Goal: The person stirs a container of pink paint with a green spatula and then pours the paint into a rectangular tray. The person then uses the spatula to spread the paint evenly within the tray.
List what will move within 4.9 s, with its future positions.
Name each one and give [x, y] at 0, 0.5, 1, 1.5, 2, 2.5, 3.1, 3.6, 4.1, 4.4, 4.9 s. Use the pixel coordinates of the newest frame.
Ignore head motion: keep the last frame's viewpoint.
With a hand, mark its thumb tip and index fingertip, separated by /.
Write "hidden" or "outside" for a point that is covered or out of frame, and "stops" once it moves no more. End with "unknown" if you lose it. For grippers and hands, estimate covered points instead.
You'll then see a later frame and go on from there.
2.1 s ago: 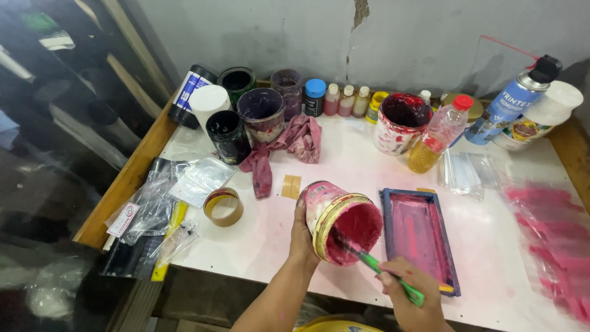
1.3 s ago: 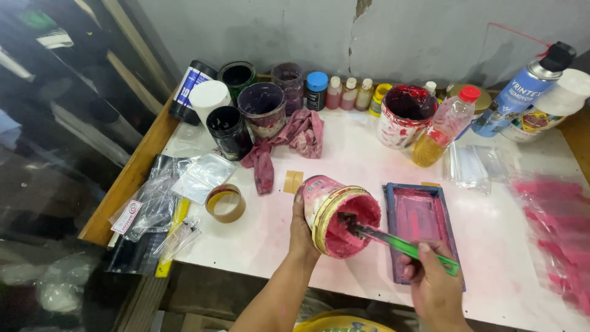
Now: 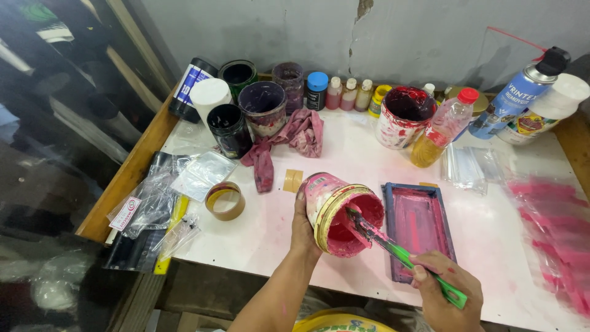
green-handled spatula: [396, 251] [374, 255] [377, 254] [381, 252] [377, 250] [373, 256] [373, 250] [365, 256] [369, 254] [380, 251] [389, 249]
right hand: [419, 269]/[415, 257] [384, 265]/[378, 258] [393, 263]/[385, 258] [399, 266]/[392, 259] [378, 272]/[377, 260] [389, 264]/[380, 259] [375, 274]/[372, 259] [368, 275]/[362, 260] [376, 277]/[370, 259] [395, 261]/[385, 251] [401, 264]/[395, 254]

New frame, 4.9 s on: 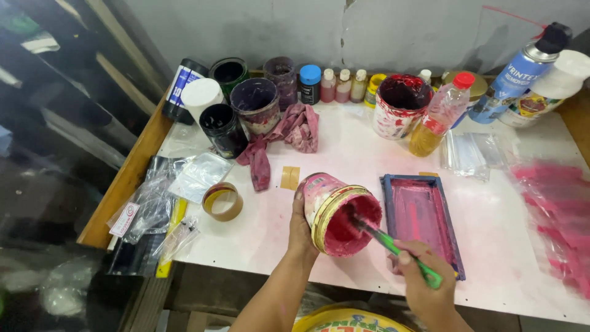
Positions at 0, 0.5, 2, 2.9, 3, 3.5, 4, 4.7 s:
green-handled spatula: [388, 243] [378, 250] [379, 242] [386, 244] [388, 240] [400, 241] [398, 245] [385, 250]
left hand: [301, 187]/[314, 183] [306, 191]/[313, 186] [304, 183]/[316, 181] [302, 186]/[313, 181] [301, 185]/[318, 181] [294, 185]/[302, 179] [295, 182]/[311, 178] [296, 182]/[317, 179]
right hand: [401, 257]/[394, 248] [388, 264]/[382, 257] [384, 261]/[381, 250] [407, 246]/[396, 245] [415, 243]/[404, 243] [425, 253]/[417, 246] [420, 262]/[416, 252] [397, 267]/[394, 257]

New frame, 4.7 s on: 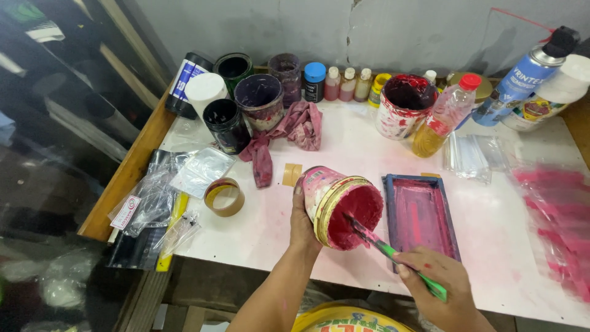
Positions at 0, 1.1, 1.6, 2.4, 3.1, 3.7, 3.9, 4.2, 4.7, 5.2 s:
pink paint container with yellowish rim: [340, 207] [345, 203] [377, 201] [390, 188] [374, 188] [375, 190] [375, 189] [375, 191] stops
green-handled spatula: [387, 250] [415, 240] [433, 237] [487, 230] [504, 229] [471, 228] [469, 229] [467, 229] [470, 230] [528, 241]
left hand: [300, 179]/[321, 177] [303, 178]/[328, 173] [336, 176]/[345, 169] [355, 167]/[357, 164] [336, 169]/[342, 166] [335, 169]/[342, 165] [335, 168]/[343, 166] [335, 170]/[338, 166] [336, 172]/[339, 166] [341, 170]/[342, 170]
right hand: [399, 267]/[396, 257] [444, 257]/[435, 247] [457, 246]/[449, 238] [536, 251]/[527, 247] [551, 246]/[539, 244] [496, 245]/[489, 239] [490, 244]/[485, 237] [486, 245]/[481, 240] [491, 245]/[487, 238] outside

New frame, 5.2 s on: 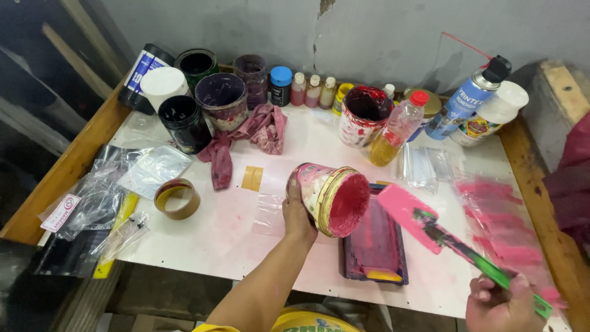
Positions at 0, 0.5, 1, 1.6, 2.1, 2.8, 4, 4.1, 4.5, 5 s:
pink paint container with yellowish rim: [331, 199] [352, 215] [338, 203] [318, 195] [315, 201] [316, 203] [327, 198] [330, 198] [341, 195] [318, 185]
green-handled spatula: [461, 249] [392, 252] [416, 248] [440, 238] [408, 238] [404, 240] [453, 239] [455, 237] [435, 239] [356, 208]
left hand: [294, 178]/[297, 178] [313, 185]/[326, 180] [302, 179]/[307, 174] [279, 177]/[281, 186] [279, 182]/[285, 183] [279, 184]/[283, 174] [292, 181]/[297, 186] [294, 178]/[298, 184] [304, 176]/[309, 176] [278, 165]/[299, 161]
right hand: [514, 280]/[508, 287] [407, 261]/[401, 254] [449, 258]/[441, 257] [475, 250]/[466, 246] [425, 254]/[422, 247] [421, 255]/[418, 249] [490, 262]/[484, 260] [497, 263]/[490, 264] [479, 255]/[476, 255] [358, 239]/[382, 192]

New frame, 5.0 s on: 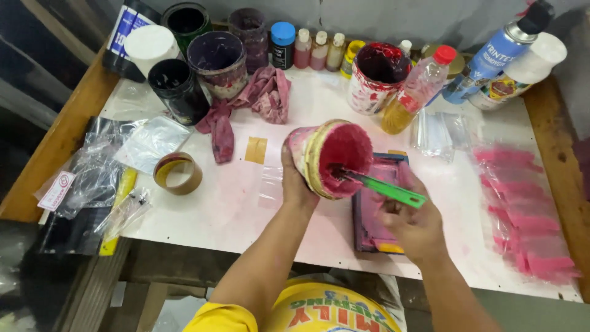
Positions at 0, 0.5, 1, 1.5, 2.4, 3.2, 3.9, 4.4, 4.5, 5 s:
pink paint container with yellowish rim: [331, 159] [332, 148] [328, 99] [318, 95] [317, 89] stops
green-handled spatula: [373, 184] [359, 77] stops
left hand: [285, 137]/[308, 132] [283, 120]/[310, 115] [282, 92]/[278, 101] [281, 96]/[285, 104] [333, 190]/[332, 180] [352, 222]/[350, 199] [363, 222]/[359, 197] [365, 219]/[365, 197] [368, 218]/[366, 195] [370, 217]/[362, 202]
right hand: [374, 217]/[402, 166] [356, 187]/[353, 174] [344, 132]/[345, 132] [334, 122]/[335, 125] [428, 204]/[423, 196] [427, 245]/[426, 233] [420, 242]/[425, 231] [417, 240]/[419, 231] stops

